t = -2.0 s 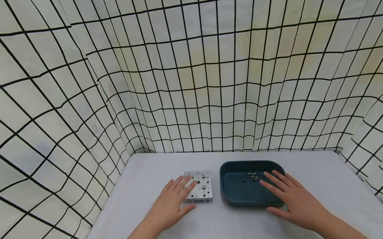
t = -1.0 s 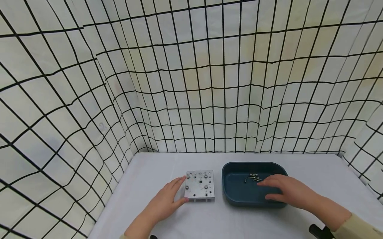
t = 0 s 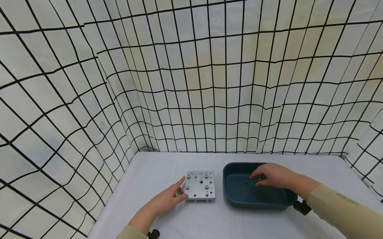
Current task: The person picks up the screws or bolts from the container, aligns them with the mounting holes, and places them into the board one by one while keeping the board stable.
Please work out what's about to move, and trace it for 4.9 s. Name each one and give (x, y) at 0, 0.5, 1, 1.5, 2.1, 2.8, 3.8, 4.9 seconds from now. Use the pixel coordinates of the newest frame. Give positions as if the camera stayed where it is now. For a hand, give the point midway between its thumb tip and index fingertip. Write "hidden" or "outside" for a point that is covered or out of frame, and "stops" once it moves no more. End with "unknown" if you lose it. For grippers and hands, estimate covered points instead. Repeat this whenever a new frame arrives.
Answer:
small silver screw: (247, 181) (247, 181) hidden hidden hidden (221, 178) (194, 193) (194, 195)
right hand: (245, 182) (241, 180) (239, 182) (238, 184) (235, 180) (213, 178) (187, 192) (187, 195)

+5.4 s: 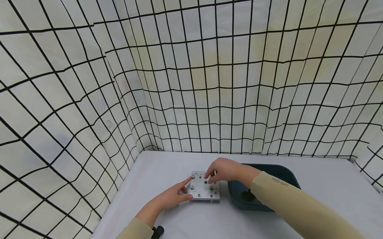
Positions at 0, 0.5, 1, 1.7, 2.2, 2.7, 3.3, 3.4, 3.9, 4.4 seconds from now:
small silver screw: hidden hidden hidden hidden hidden (257, 177) (234, 177) (228, 178) (211, 188) (211, 194)
right hand: (200, 181) (231, 174) (254, 182) (258, 184) (257, 184) (249, 177) (226, 176) (221, 178) (204, 187) (204, 192)

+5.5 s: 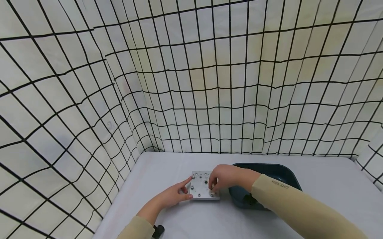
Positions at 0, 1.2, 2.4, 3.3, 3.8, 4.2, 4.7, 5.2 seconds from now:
small silver screw: hidden hidden hidden hidden hidden hidden (247, 172) (230, 170)
right hand: (204, 190) (253, 178) (259, 182) (259, 182) (254, 178) (250, 176) (238, 171) (221, 168)

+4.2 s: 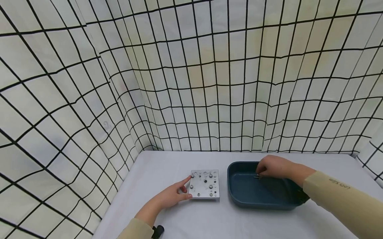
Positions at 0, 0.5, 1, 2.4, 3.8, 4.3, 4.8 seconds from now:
small silver screw: hidden (247, 171) (229, 169) (199, 174) stops
right hand: (250, 175) (238, 170) (221, 167) (192, 172) (194, 172) (194, 176) (197, 171)

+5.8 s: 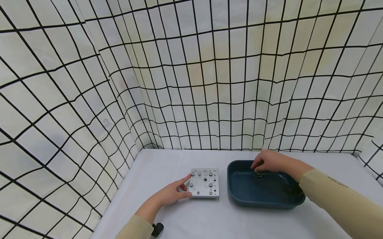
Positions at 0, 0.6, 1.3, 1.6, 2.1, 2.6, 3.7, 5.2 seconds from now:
small silver screw: hidden hidden hidden hidden hidden (254, 173) (211, 165) (195, 170)
right hand: (244, 170) (251, 177) (251, 180) (252, 180) (250, 176) (245, 173) (203, 163) (187, 171)

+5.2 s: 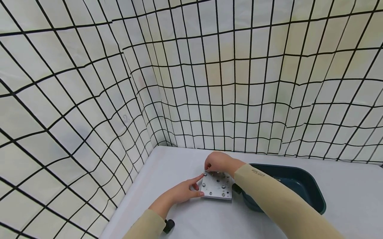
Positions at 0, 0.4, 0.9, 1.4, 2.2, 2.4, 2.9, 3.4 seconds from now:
right hand: (200, 171) (200, 171) (207, 167) (233, 167) (267, 176) (267, 178) stops

